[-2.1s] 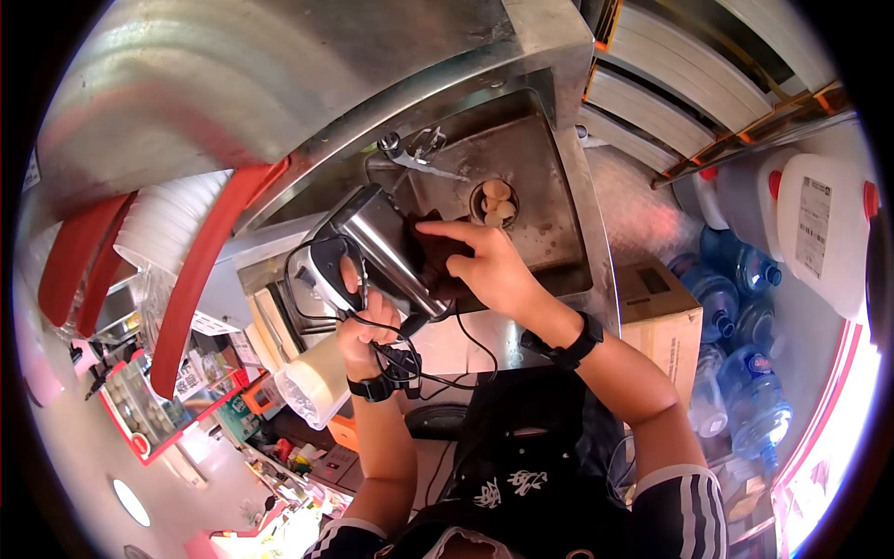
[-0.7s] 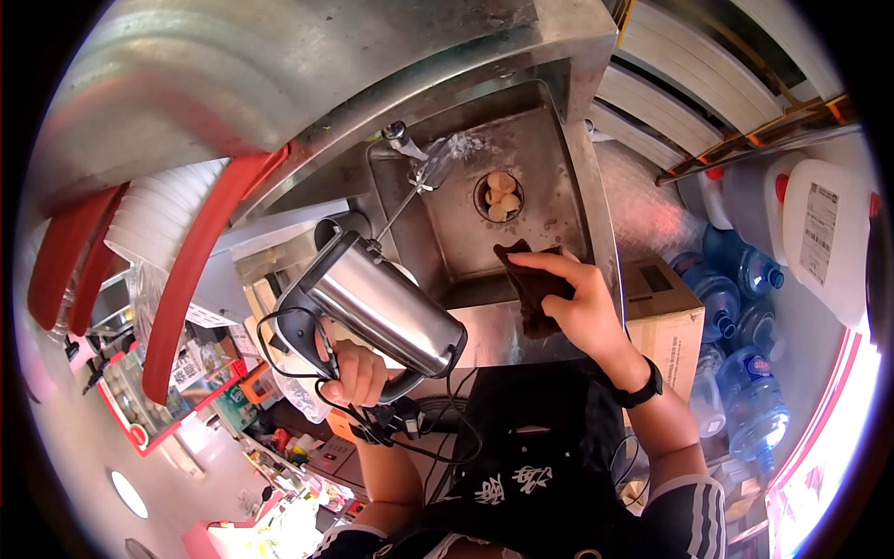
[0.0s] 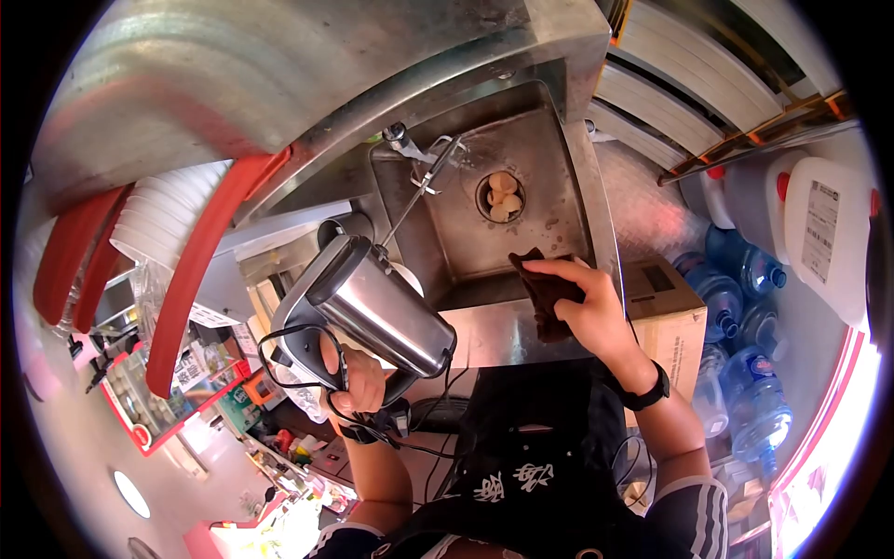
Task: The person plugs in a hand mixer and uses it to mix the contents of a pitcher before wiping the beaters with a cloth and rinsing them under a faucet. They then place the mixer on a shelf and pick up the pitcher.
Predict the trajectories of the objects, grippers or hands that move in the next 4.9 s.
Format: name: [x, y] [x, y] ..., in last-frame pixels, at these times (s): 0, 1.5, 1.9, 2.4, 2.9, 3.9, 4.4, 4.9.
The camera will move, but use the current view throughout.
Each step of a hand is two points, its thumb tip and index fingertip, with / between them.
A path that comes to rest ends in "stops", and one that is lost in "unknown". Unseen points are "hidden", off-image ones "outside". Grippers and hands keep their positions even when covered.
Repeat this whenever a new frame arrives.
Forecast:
silver and black hand mixer: [363, 313] [339, 341] [339, 343] [381, 324] [407, 326] [362, 324] [301, 352] [316, 389]
dark brown cloth: [548, 293] [540, 300] [534, 298] [463, 186] [540, 189] [540, 311] [546, 315] [546, 315]
left hand: [350, 399]/[332, 359] [329, 437]/[308, 407] [335, 435]/[317, 405] [372, 432]/[355, 400] [413, 422]/[411, 382] [418, 328]/[400, 304] [388, 272]/[379, 254] [372, 410]/[354, 372]
right hand: [564, 306]/[531, 264] [552, 308]/[520, 271] [546, 303]/[513, 263] [488, 188]/[449, 181] [542, 194]/[509, 169] [559, 348]/[528, 325] [523, 143]/[504, 124] [430, 70]/[428, 38]

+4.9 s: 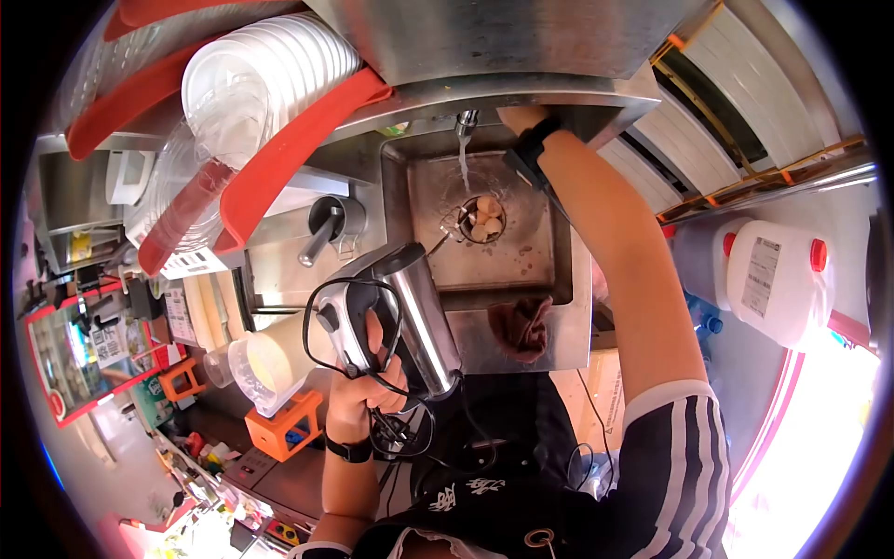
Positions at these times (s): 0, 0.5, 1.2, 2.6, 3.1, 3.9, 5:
silver and black hand mixer: [394, 319] [508, 540] outside [659, 527] [662, 527] [661, 542] hidden
left hand: [390, 381]/[371, 338] [410, 441]/[394, 417] [598, 547]/[613, 549] [651, 503]/[657, 506] [650, 501]/[668, 501] [585, 516]/[595, 508] [300, 411]/[268, 391]
right hand: [470, 88]/[474, 60] [605, 382]/[606, 359] [544, 538]/[550, 531] [574, 512]/[579, 507] [573, 512]/[577, 506] [546, 509]/[551, 499] [384, 330]/[385, 316]

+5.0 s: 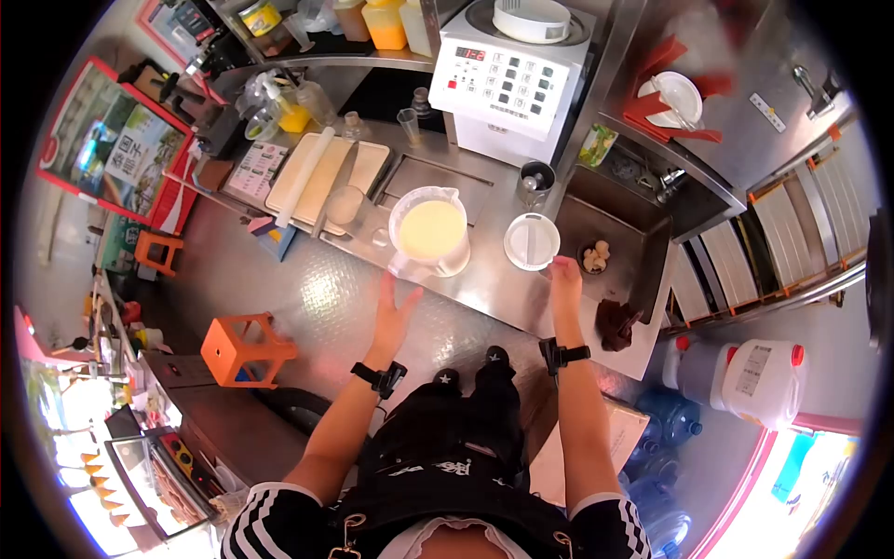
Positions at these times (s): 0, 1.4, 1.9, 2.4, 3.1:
clear pitcher of yellow batter: [429, 232] [536, 268] [512, 345] [434, 412] [136, 227]
left hand: [423, 295]/[389, 263] [376, 417]/[379, 401] [346, 401]/[345, 382] [314, 399]/[318, 381] [116, 336]/[109, 272]
right hand: [547, 268]/[548, 261] [556, 264]/[562, 249] [529, 348]/[573, 297] [440, 499]/[592, 489] unknown

